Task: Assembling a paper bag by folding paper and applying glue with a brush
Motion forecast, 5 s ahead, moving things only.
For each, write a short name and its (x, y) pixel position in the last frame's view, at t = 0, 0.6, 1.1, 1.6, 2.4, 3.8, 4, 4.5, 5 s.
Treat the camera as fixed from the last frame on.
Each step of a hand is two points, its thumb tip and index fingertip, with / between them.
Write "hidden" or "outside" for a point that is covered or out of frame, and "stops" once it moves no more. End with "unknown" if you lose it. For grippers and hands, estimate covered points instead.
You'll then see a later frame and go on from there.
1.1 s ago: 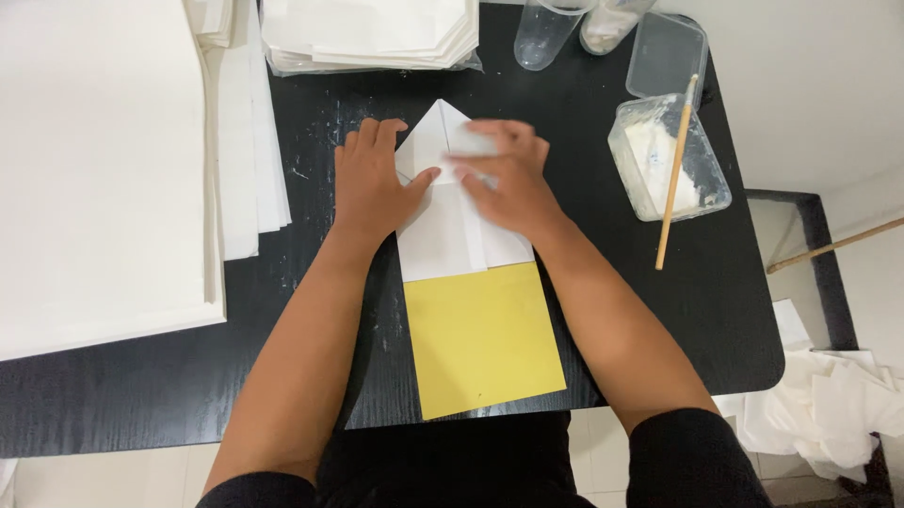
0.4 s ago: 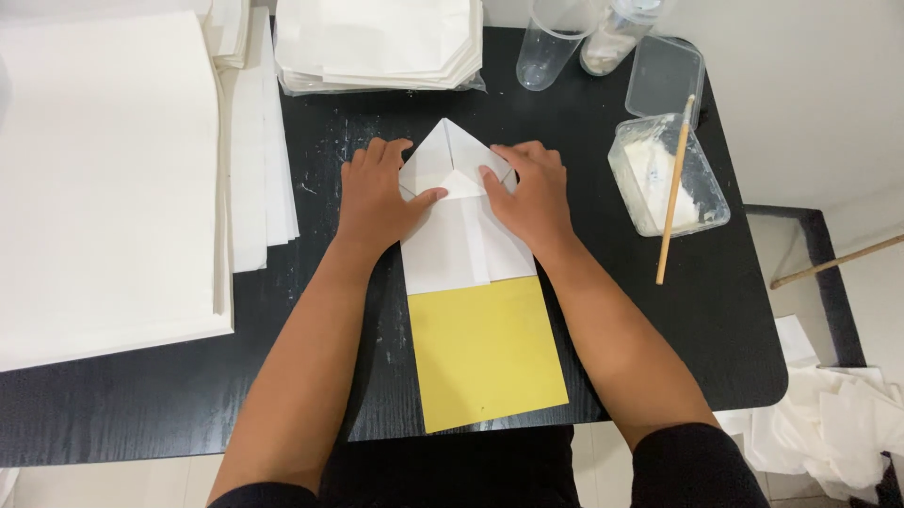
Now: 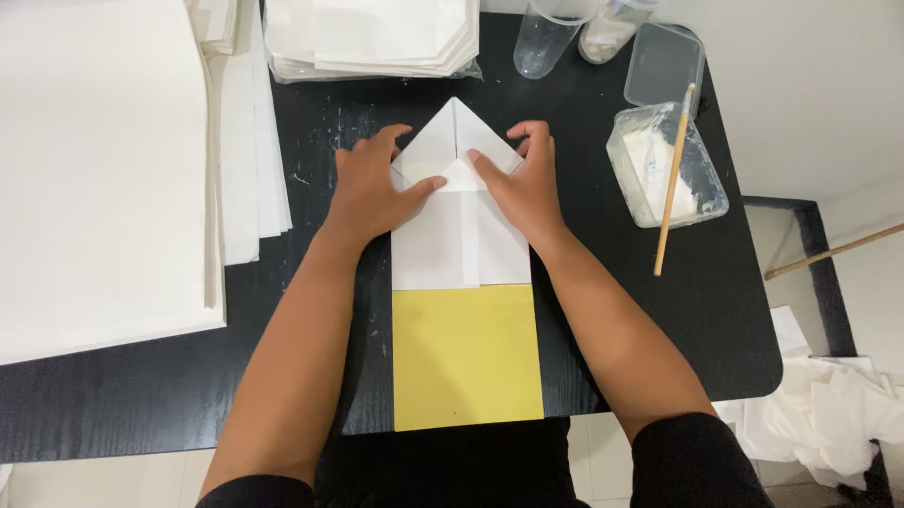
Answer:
white paper bag: (458, 205) (434, 235) (438, 247) (448, 235) stops
yellow cardboard template: (465, 353) (473, 377) (474, 376) (476, 364) stops
left hand: (439, 186)/(409, 131) (417, 164)/(402, 119) (422, 163)/(419, 120) (421, 146)/(416, 113) (444, 180)/(424, 127) (423, 167)/(423, 119) (425, 167)/(418, 125) (436, 189)/(428, 123) (446, 167)/(422, 109)
right hand: (475, 155)/(514, 136) (431, 193)/(467, 120) (426, 194)/(463, 125) (449, 179)/(472, 117) (463, 161)/(467, 121) (457, 157)/(469, 128) (471, 149)/(474, 124) (481, 146)/(475, 123) (451, 161)/(470, 123)

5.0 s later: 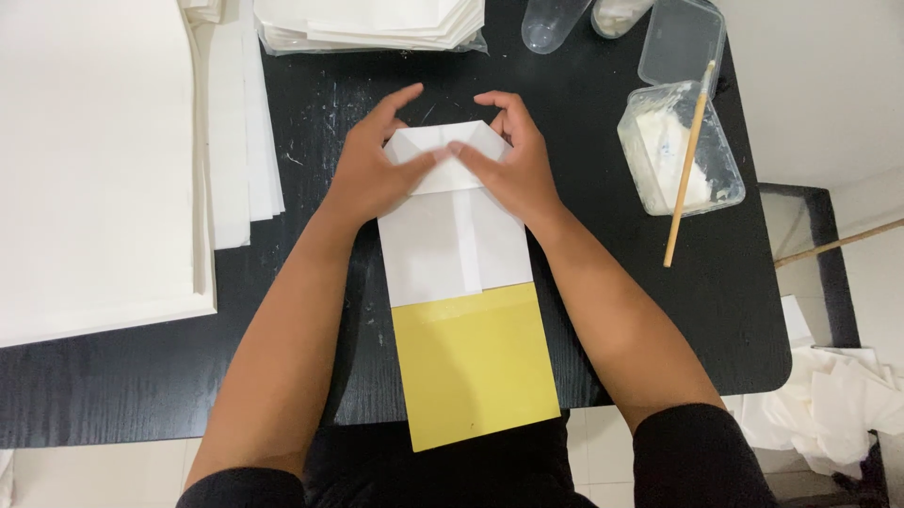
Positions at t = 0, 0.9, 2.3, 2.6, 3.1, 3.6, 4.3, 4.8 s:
white paper bag: (452, 219) (452, 213) (450, 205) (445, 200) (453, 217) (495, 125) (473, 167) (645, 125)
yellow cardboard template: (473, 361) (470, 359) (470, 349) (467, 347) (463, 368) (403, 271) (345, 236) (385, 206)
left hand: (448, 151)/(423, 87) (433, 148)/(421, 94) (391, 118)/(403, 90) (403, 117)/(410, 93) (432, 145)/(426, 110) (429, 204)/(412, 174) (370, 139)/(361, 122) (355, 135)/(354, 135)
right hand: (454, 144)/(475, 103) (480, 131)/(477, 107) (462, 157)/(468, 89) (454, 177)/(472, 91) (455, 141)/(466, 115) (572, 69)/(599, 55) (585, 146)/(573, 164) (760, 114)/(745, 136)

